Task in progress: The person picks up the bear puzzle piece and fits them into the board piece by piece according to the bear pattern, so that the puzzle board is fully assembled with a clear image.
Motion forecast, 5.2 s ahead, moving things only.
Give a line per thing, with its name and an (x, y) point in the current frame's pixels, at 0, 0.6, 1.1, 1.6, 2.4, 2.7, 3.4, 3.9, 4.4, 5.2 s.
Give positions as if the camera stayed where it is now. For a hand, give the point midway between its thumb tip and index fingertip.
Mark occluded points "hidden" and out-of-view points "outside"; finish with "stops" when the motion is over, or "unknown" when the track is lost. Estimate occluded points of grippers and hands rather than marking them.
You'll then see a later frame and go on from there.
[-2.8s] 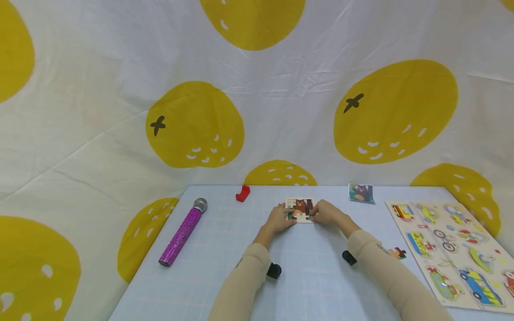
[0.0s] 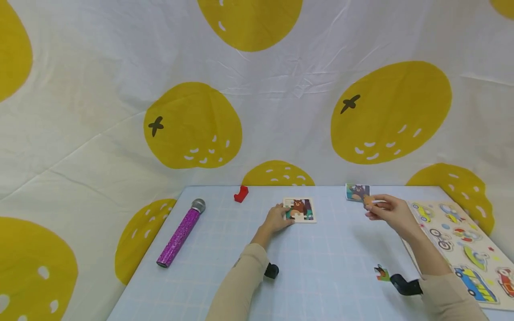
peach and brown bear puzzle piece: (367, 202) (331, 169) (320, 169) (312, 171) (299, 208) (296, 213) stops
right hand: (370, 204) (333, 170) (320, 169) (315, 170) (302, 207) (300, 213) (298, 215) (300, 216) (302, 221) (306, 229)

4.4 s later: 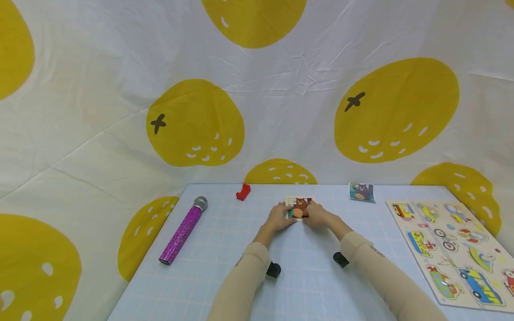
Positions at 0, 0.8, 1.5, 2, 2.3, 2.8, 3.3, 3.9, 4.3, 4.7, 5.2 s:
green and brown bear puzzle piece: (386, 273) (386, 273) (386, 273) (389, 275) (387, 271) (372, 253) (345, 194) (328, 177) (322, 177) (309, 180) (299, 186)
right hand: (304, 221) (308, 228) (363, 249) (379, 284) (379, 276) (370, 255) (343, 191) (329, 176) (319, 175) (309, 179) (302, 186)

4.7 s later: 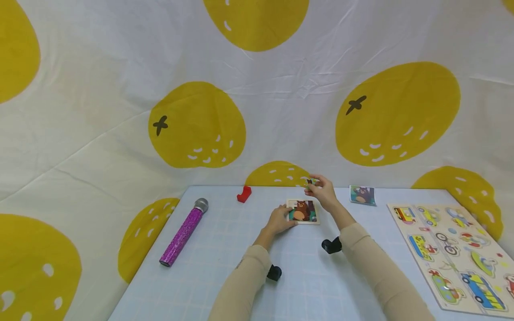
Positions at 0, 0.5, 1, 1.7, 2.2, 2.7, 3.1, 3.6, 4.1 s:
green and brown bear puzzle piece: (310, 183) (300, 189) (292, 200) (297, 192) stops
right hand: (310, 182) (303, 189) (296, 200) (296, 192) (294, 194) (295, 194) (296, 193) stops

